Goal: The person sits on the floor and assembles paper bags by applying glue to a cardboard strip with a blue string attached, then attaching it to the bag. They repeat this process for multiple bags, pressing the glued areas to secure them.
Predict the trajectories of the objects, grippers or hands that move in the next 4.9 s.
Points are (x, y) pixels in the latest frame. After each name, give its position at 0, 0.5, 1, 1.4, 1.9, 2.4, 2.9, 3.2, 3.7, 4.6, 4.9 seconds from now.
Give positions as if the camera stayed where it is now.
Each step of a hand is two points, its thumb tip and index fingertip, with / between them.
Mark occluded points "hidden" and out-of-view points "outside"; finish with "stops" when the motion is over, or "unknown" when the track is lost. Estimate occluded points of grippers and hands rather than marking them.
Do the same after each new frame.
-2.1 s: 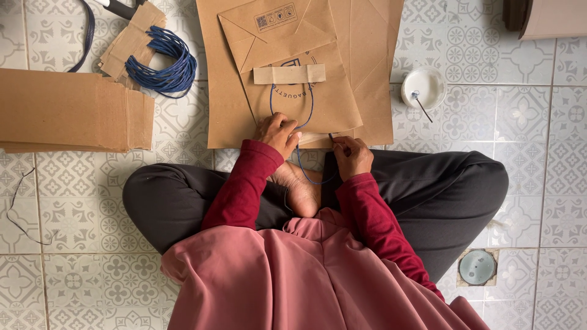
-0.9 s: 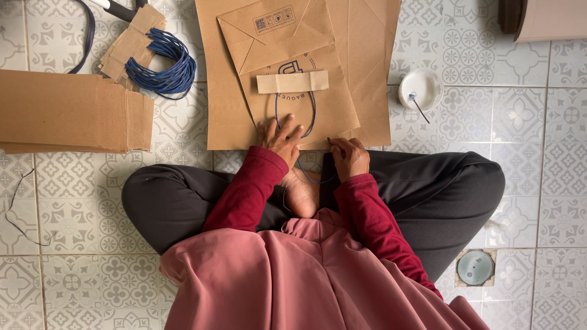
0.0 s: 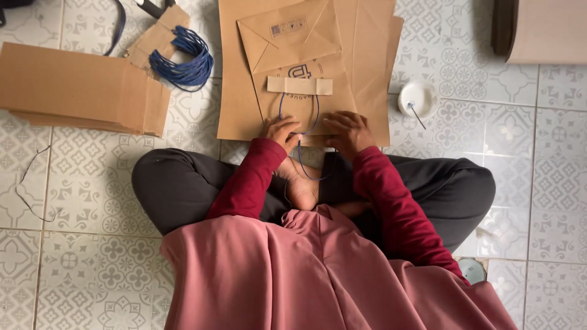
cardboard strip with blue string handle: (300, 86) (300, 86) (300, 86) (300, 86) (300, 86) (300, 86) (300, 86) (300, 86) (300, 86) (315, 106) (348, 95)
left hand: (299, 134)/(303, 124) (296, 132)/(299, 131) (300, 135)/(301, 131) (300, 135)/(300, 133) (301, 136)/(299, 136) (299, 136)/(299, 133) (299, 134)/(300, 132) (299, 135)/(299, 134) (300, 136)/(298, 134) (320, 157)/(321, 153) (325, 143)/(323, 119)
right hand: (324, 143)/(324, 120) (329, 130)/(323, 126) (322, 140)/(317, 137) (304, 145)/(297, 137) (304, 146)/(297, 141) (308, 155)/(293, 150) (338, 133)/(335, 131) (338, 139)/(329, 136) (335, 143)/(328, 138) (334, 134)/(341, 116) (348, 137)/(356, 119)

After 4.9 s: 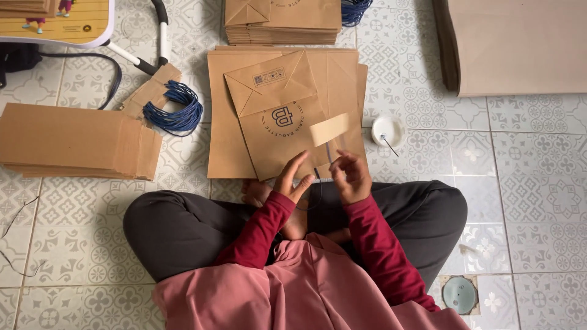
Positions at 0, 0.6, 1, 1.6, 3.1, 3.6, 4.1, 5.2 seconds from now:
cardboard strip with blue string handle: (328, 130) (301, 150) stops
thin glue applicator stick: (390, 147) (390, 147) (389, 146) (384, 143) (334, 151) (345, 146) (321, 153) (341, 147)
left hand: (312, 174)/(308, 153) (300, 164)/(309, 158) stops
right hand: (332, 167)/(338, 151) (372, 153)/(372, 144) (393, 154)/(395, 151) (392, 150)/(391, 150) (342, 160)/(341, 157) (355, 155)/(353, 153) (333, 161)/(330, 160) (350, 154)/(348, 152)

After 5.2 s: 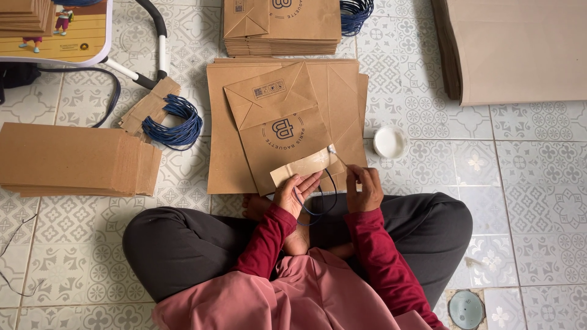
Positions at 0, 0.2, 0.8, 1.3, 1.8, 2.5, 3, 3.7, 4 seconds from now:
thin glue applicator stick: (342, 161) (328, 168) (339, 163) (347, 159) (323, 169) (315, 171) (299, 179) (296, 182) (311, 175)
left hand: (298, 175)/(310, 172) (297, 174)/(310, 171) (297, 175)/(309, 170) (297, 175)/(310, 172) (302, 175)/(309, 174) (304, 177)/(310, 171) (308, 178)/(312, 182) stops
right hand: (352, 169)/(349, 167) (339, 173)/(338, 172) (349, 169)/(346, 167) (358, 167)/(356, 164) (335, 176)/(331, 174) (328, 179)/(325, 176) (312, 189)/(309, 186) (308, 191)/(305, 189) (324, 182)/(321, 182)

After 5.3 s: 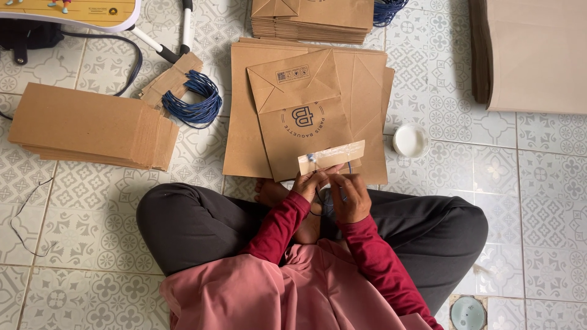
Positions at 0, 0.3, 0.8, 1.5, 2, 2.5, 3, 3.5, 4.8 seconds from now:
thin glue applicator stick: (322, 170) (324, 172) (320, 173) (336, 169) (338, 164) (323, 169) (354, 158) (351, 162) (343, 167)
right hand: (334, 178)/(331, 178) (340, 178)/(335, 177) (336, 178)/(335, 176) (350, 171)/(347, 170) (352, 170)/(350, 170) (337, 176)/(335, 174) (366, 168)/(364, 166) (365, 170)/(363, 168) (359, 169)/(357, 168)

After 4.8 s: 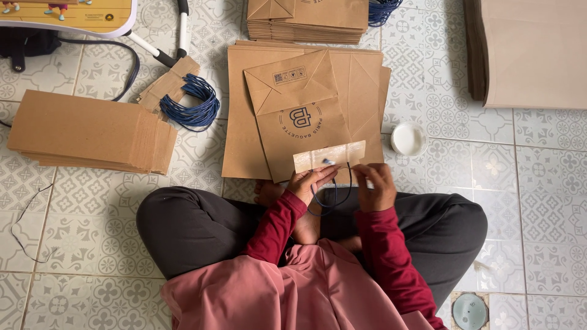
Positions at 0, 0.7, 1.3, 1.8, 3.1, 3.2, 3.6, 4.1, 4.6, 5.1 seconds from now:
thin glue applicator stick: (341, 166) (323, 171) (329, 170) (319, 174) (334, 170) (341, 168) (350, 166) (363, 162) (352, 164) (348, 164)
right hand: (357, 168)/(355, 167) (340, 172)/(336, 172) (345, 170)/(340, 170) (335, 173)/(330, 173) (350, 169)/(344, 170) (356, 168)/(351, 168) (366, 165)/(360, 168) (378, 163)/(374, 167) (366, 164)/(366, 163) (361, 166)/(358, 166)

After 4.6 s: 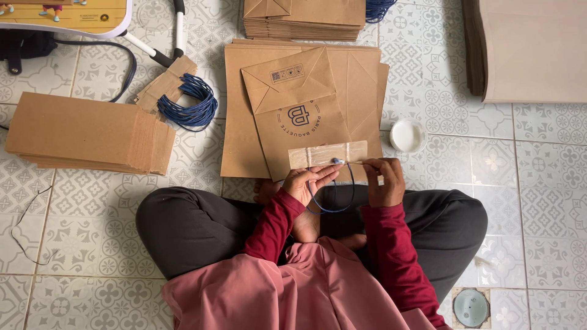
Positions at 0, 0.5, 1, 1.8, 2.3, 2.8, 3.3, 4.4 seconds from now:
thin glue applicator stick: (351, 162) (347, 163) (366, 159) (368, 161) (371, 162) (371, 166) (378, 160) (419, 141)
left hand: (318, 178)/(325, 172) (318, 177)/(324, 174) (315, 175)/(323, 165) (314, 177)/(330, 161) (313, 178)/(331, 162) (311, 177)/(330, 162) (313, 179)/(332, 165) (310, 178)/(326, 163)
right hand: (365, 162)/(365, 162) (360, 164)/(357, 165) (381, 161)/(378, 162) (381, 161)/(375, 163) (386, 161)/(378, 167) (383, 163)/(377, 173) (391, 160)/(388, 160) (429, 148)/(430, 145)

